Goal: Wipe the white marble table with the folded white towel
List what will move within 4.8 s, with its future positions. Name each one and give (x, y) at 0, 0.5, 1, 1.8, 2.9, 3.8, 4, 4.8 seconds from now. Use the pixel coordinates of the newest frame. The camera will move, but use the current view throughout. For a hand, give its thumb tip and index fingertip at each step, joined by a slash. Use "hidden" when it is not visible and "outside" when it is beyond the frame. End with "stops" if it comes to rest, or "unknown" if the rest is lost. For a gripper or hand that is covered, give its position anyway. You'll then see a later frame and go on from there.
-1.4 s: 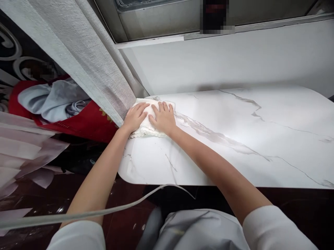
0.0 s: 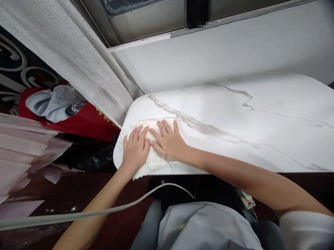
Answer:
folded white towel: (152, 147) (160, 109) (166, 99) (173, 107) (202, 160) (197, 104) (198, 99) (207, 95)
left hand: (147, 138)/(150, 127) (156, 102)/(158, 96) (161, 91)/(163, 87) (170, 100)/(172, 94) (199, 153)/(198, 137) (193, 98)/(195, 93) (194, 92)/(196, 88) (204, 87)/(206, 82)
right hand: (152, 144)/(150, 129) (161, 103)/(158, 97) (166, 91)/(165, 87) (175, 102)/(175, 95) (207, 158)/(201, 139) (198, 101)/(195, 93) (198, 95)/(196, 88) (211, 89)/(208, 84)

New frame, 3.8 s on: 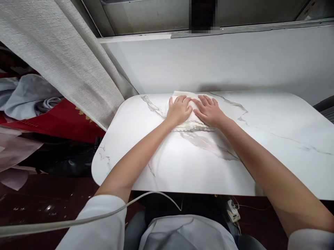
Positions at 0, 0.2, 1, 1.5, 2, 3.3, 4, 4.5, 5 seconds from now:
folded white towel: (192, 112) (194, 106) (204, 103) (217, 124) (240, 173) (236, 113) (232, 102) (244, 105) (259, 125)
left hand: (189, 106)/(191, 100) (190, 100)/(193, 95) (202, 95)/(204, 90) (214, 116)/(215, 109) (244, 168)/(238, 148) (238, 108)/(234, 100) (236, 92)/(234, 88) (247, 97)/(243, 90) (268, 120)/(259, 108)
right hand: (194, 110)/(192, 101) (195, 103)/(193, 95) (208, 98)/(205, 92) (220, 122)/(217, 111) (248, 173)/(241, 149) (239, 105)/(241, 98) (238, 90)/(239, 87) (249, 93)/(249, 88) (266, 115)/(266, 105)

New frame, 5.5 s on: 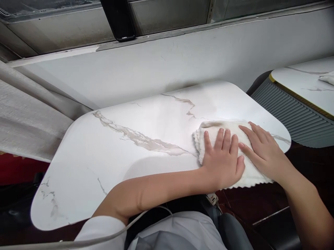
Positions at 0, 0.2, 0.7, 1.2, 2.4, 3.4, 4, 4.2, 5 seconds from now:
folded white towel: (236, 153) (245, 154) (241, 136) (220, 104) (227, 95) (269, 146) (260, 130) (246, 116) (217, 93)
left hand: (243, 156)/(235, 135) (255, 156)/(246, 135) (244, 132)/(238, 118) (222, 99)/(220, 92) (229, 92)/(227, 85) (285, 147)/(273, 128) (263, 124)/(253, 109) (247, 110)/(239, 98) (217, 87)/(213, 81)
right hand: (240, 144)/(237, 127) (252, 144)/(247, 127) (241, 121)/(239, 112) (222, 93)/(220, 87) (231, 84)/(233, 80) (276, 136)/(269, 122) (259, 115)/(253, 107) (244, 102)/(239, 96) (215, 81)/(213, 78)

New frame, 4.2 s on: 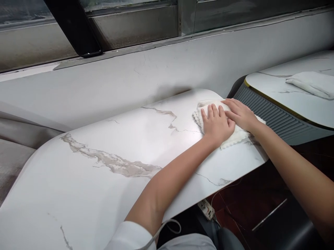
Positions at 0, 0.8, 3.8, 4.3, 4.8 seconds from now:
folded white towel: (229, 124) (199, 101) (199, 114) stops
left hand: (228, 118)/(220, 106) (198, 96)/(194, 90) (76, 26)/(64, 24) (87, 41)/(70, 25) (32, 20)/(37, 17)
right hand: (224, 111)/(219, 103) (195, 90)/(194, 87) (198, 101)/(193, 97) stops

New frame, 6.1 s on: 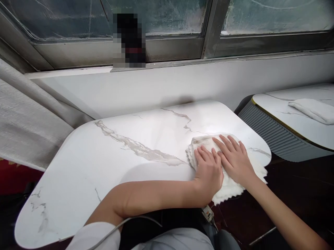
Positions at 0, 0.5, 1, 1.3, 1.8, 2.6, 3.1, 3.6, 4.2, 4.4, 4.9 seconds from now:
folded white towel: (226, 167) (194, 128) (186, 114) (184, 115) (185, 129) (171, 187) (156, 139) (156, 120) (145, 126) (144, 134) (142, 187)
left hand: (219, 169)/(215, 149) (189, 120)/(187, 116) (180, 105)/(180, 103) (179, 108)/(180, 102) (179, 122)/(179, 115) (163, 180)/(165, 160) (147, 129)/(152, 124) (148, 110)/(151, 108) (136, 117)/(138, 113) (135, 126)/(137, 120) (134, 177)/(137, 159)
right hand: (220, 151)/(213, 140) (192, 117)/(189, 112) (183, 103)/(184, 100) (182, 106)/(181, 103) (181, 119)/(180, 114) (166, 172)/(164, 156) (152, 128)/(151, 123) (155, 110)/(158, 108) (141, 116)/(145, 110) (141, 124)/(145, 117) (137, 174)/(142, 153)

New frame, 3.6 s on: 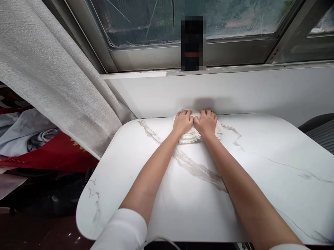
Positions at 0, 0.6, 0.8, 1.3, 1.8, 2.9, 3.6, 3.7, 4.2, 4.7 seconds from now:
folded white towel: (196, 128) (184, 132) (184, 141) (188, 207) (153, 207) (150, 129) (134, 135) (130, 141) (111, 200) (114, 194)
left hand: (191, 116)/(191, 114) (177, 122)/(178, 118) (177, 132)/(178, 126) (182, 193)/(182, 171) (145, 191)/(150, 171) (143, 119)/(148, 115) (127, 126)/(134, 122) (125, 132)/(132, 127) (102, 186)/(114, 168) (107, 177)/(116, 162)
right hand: (197, 117)/(199, 115) (183, 122)/(185, 116) (184, 131)/(186, 123) (184, 190)/(187, 165) (147, 200)/(150, 170) (146, 122)/(148, 117) (127, 131)/(133, 122) (124, 138)/(131, 127) (102, 201)/(111, 173) (107, 190)/(112, 167)

